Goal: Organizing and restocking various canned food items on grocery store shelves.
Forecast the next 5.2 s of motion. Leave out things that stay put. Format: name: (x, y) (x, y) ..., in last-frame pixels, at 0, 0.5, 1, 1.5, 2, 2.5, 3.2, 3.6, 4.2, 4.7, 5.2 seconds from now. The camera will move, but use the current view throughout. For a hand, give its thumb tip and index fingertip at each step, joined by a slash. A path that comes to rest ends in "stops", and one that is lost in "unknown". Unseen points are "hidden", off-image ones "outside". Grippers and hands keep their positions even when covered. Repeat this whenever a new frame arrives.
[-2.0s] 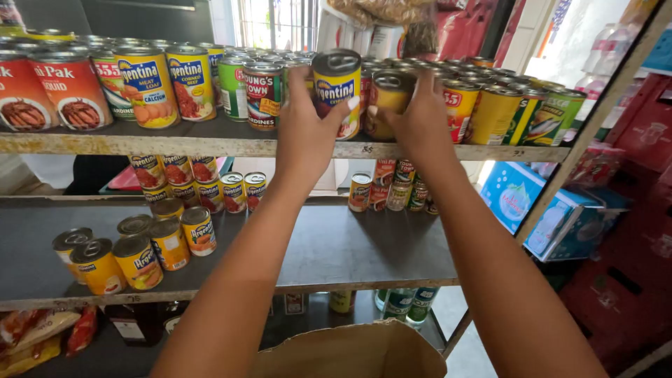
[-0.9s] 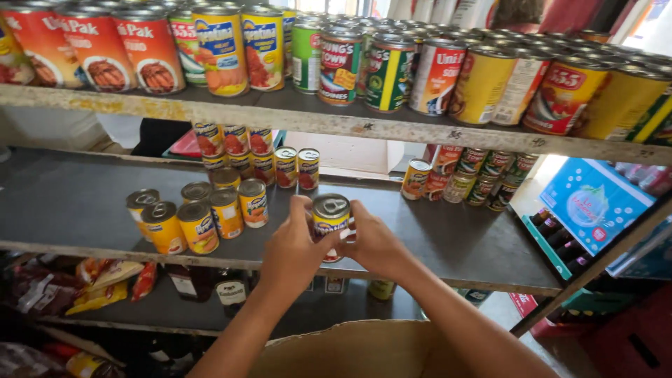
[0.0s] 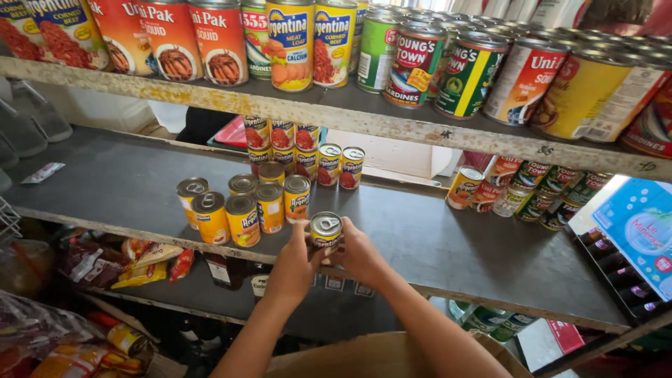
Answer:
yellow Argentina corned beef can: (326, 235) (293, 231) (284, 224) (292, 210) (279, 205) (259, 205) (230, 196) stops
yellow Argentina pull-tab can: (193, 200) (193, 200) (193, 200) (216, 184) (198, 165) stops
yellow-orange pull-tab can: (211, 217) (211, 217) (211, 217) (223, 209) (223, 202) (204, 201) (178, 199) stops
yellow Argentina meat loaf can: (243, 220) (243, 220) (243, 220) (251, 223) (252, 224) (234, 218) (212, 212) (212, 211) (209, 211) (198, 206) (197, 205)
yellow Argentina can: (242, 187) (242, 187) (242, 187) (245, 189) (234, 177) (221, 176) (214, 169) stops
yellow Argentina can: (270, 207) (270, 207) (270, 207) (273, 205) (254, 192) (234, 192) (215, 186) stops
yellow Argentina meat loaf can: (297, 198) (297, 198) (297, 198) (299, 188) (279, 182) (260, 180) (237, 175) stops
yellow Argentina can: (271, 174) (271, 174) (271, 174) (271, 174) (259, 168) (245, 167) (233, 162) stops
yellow Argentina corned beef can: (307, 138) (307, 138) (307, 138) (307, 138) (307, 138) (307, 138) (307, 138) (307, 144) (268, 227) (228, 219) (227, 213)
left hand: (327, 248)/(308, 224) (283, 236)/(237, 208) (169, 219)/(168, 207) (202, 201)/(202, 191) (241, 207)/(189, 187) (257, 221)/(194, 183) (238, 217)/(179, 187) (237, 217)/(184, 185) (229, 218)/(172, 190) (247, 211)/(178, 195) (244, 209)/(216, 199)
right hand: (328, 254)/(335, 231) (301, 255)/(307, 220) (280, 253)/(310, 196) (283, 241)/(311, 192) (269, 238)/(296, 187) (253, 243)/(275, 186) (296, 148)/(307, 137) (302, 141)/(307, 133) (270, 243)/(273, 211) (243, 209)/(229, 208) (309, 146)/(314, 137)

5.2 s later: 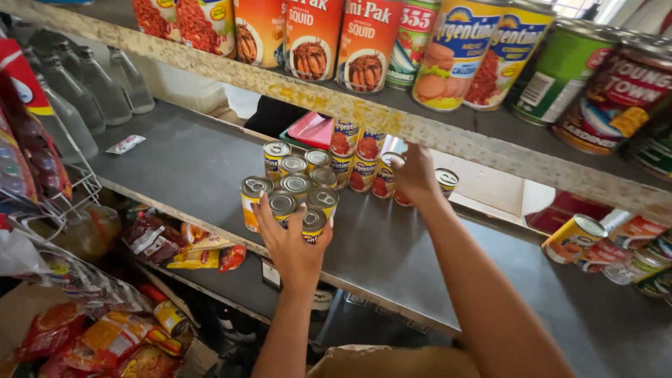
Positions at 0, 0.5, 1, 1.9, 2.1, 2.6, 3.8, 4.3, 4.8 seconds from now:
yellow Argentina corned beef can: (322, 206) (322, 206) (322, 206) hidden hidden hidden (358, 204) (374, 198) (379, 177)
yellow Argentina meat loaf can: (281, 210) (282, 209) (283, 210) (282, 216) (282, 216) (282, 216) (297, 218) (316, 215) (330, 195)
yellow Argentina meat loaf can: (322, 180) (322, 180) (322, 180) hidden hidden hidden (326, 205) (343, 204) (356, 185)
yellow Argentina can: (317, 161) (317, 161) (317, 161) (317, 161) (317, 161) (317, 161) (317, 161) (338, 185) (335, 171)
yellow Argentina corned beef can: (312, 225) (312, 225) (311, 227) (305, 223) (305, 223) (305, 223) (320, 239) (341, 235) (354, 213)
yellow Argentina corned beef can: (370, 144) (371, 146) (351, 239) (348, 231) (349, 226) (347, 229) (351, 233) (373, 224) (383, 204)
yellow Argentina corned beef can: (343, 139) (343, 139) (343, 139) (354, 132) (348, 138) hidden (314, 162) stops
left hand: (328, 222)/(302, 207) (328, 221)/(303, 206) (327, 224)/(303, 208) (366, 167)/(365, 130) (358, 145)/(353, 124) (362, 142)/(357, 134) (338, 250)/(286, 231) (359, 247)/(293, 209) (370, 227)/(313, 197)
right hand: (397, 159)/(404, 150) (372, 151)/(382, 145) (349, 241)/(360, 196) (337, 253)/(346, 231) (336, 252)/(345, 228) (338, 254)/(349, 228) (341, 251)/(374, 213) (372, 226)/(376, 207) (398, 204)/(384, 198)

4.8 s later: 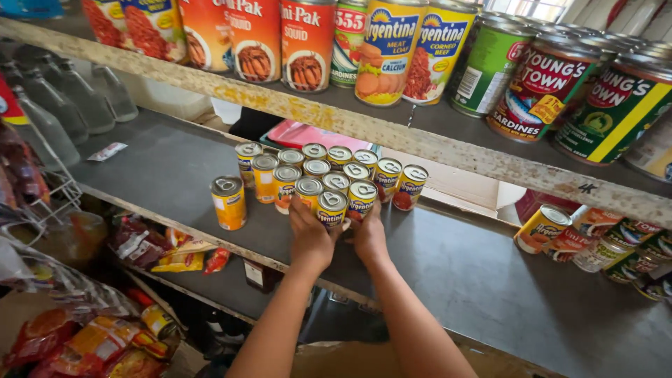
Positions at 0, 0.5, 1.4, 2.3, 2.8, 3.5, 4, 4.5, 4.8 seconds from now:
yellow-orange pull-tab can: (229, 203) (229, 203) (229, 203) (229, 203) (229, 203) (235, 196) (277, 190) stops
yellow Argentina meat loaf can: (542, 229) (542, 229) (564, 230) (562, 256) (446, 252) (402, 214) (393, 194) (386, 187) (375, 175)
left hand: (348, 224)/(291, 197) (350, 220)/(299, 193) (516, 245)/(541, 208) (547, 262)/(566, 243) (447, 248)/(444, 223) (242, 206)/(209, 184) (286, 188)/(253, 171) (288, 191)/(249, 174) (331, 231)/(318, 180)
right hand: (376, 201)/(365, 195) (365, 216)/(370, 201) (581, 246)/(591, 222) (565, 262)/(576, 246) (446, 250)/(462, 213) (395, 219)/(414, 208) (405, 189)/(396, 185) (380, 204)/(401, 192) (381, 206)/(386, 188)

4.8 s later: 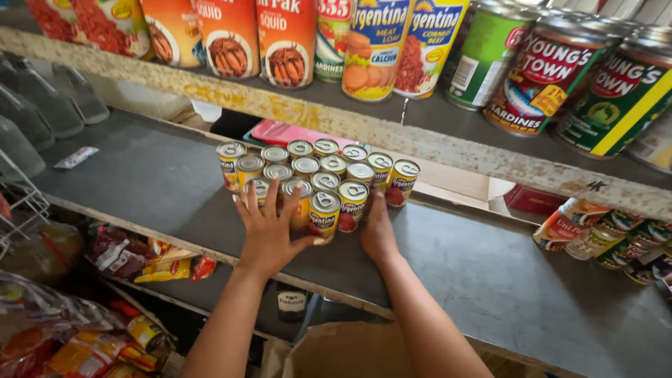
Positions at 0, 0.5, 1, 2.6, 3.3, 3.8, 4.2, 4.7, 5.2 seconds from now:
yellow-orange pull-tab can: (257, 196) (256, 197) (256, 195) (264, 218) stops
yellow Argentina corned beef can: (401, 183) (400, 184) (386, 184) (408, 195) stops
left hand: (316, 240)/(299, 186) (313, 236)/(294, 189) (313, 237)/(294, 190) outside/(365, 366) unknown
right hand: (367, 209)/(371, 190) (393, 202)/(417, 178) (395, 213)/(406, 177) (400, 336)/(388, 294) unknown

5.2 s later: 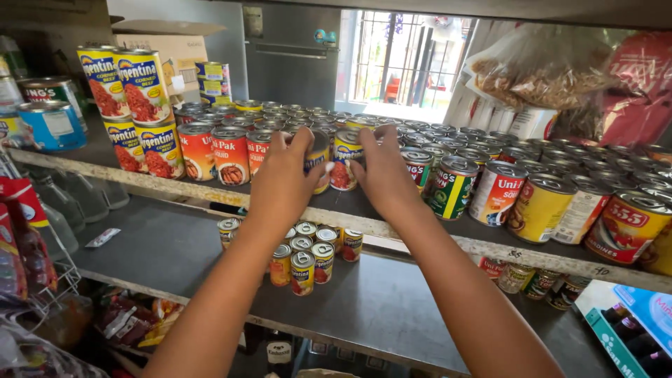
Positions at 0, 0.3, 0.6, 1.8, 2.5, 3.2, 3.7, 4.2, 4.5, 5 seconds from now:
Argentina meat loaf can with calcium label: (315, 161) (309, 165) (295, 170) (370, 316) (362, 321) (363, 318) (352, 309) (351, 306) (348, 303) (347, 273)
yellow Argentina corned beef can: (346, 160) (345, 161) (346, 167) (402, 318) (393, 327) (393, 327) (393, 323) (385, 308) stops
left hand: (325, 167)/(308, 141) (316, 166)/(293, 141) (298, 163)/(269, 131) (377, 315)/(373, 282) (368, 342)/(353, 308) (366, 339)/(349, 307) (356, 327)/(333, 292) (355, 326)/(339, 298) (351, 320)/(337, 307) (343, 307)/(334, 287)
right hand: (352, 164)/(359, 138) (348, 155)/(360, 134) (352, 150)/(362, 137) (410, 319)/(414, 297) (392, 350)/(404, 325) (394, 348)/(404, 331) (394, 349)/(393, 340) (376, 362)/(372, 318) (354, 356)/(356, 324) (346, 310)/(354, 282)

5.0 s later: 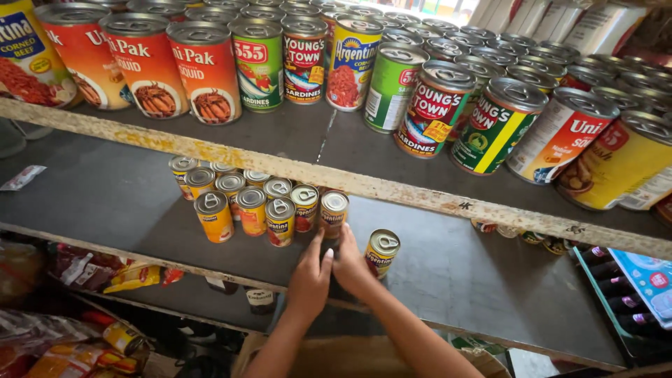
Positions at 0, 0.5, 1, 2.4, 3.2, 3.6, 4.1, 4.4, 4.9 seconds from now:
Argentina meat loaf can with calcium label: (333, 214) (330, 199) stops
yellow Argentina corned beef can: (380, 253) (380, 253) (380, 253) (320, 207) stops
left hand: (329, 253)/(319, 230) (318, 244)/(311, 225) (346, 263)/(340, 236) (294, 228)/(265, 210) (295, 254)/(277, 234) (333, 303)/(330, 291) (362, 359)/(352, 357) (349, 302)/(343, 297) (334, 75)/(336, 28)
right hand: (332, 251)/(340, 221) (319, 218)/(345, 198) (407, 266)/(415, 230) (318, 220)/(338, 193) (317, 246)/(337, 210) (316, 254)/(322, 220) (297, 281)/(286, 248) (363, 112)/(341, 91) (357, 67)/(367, 25)

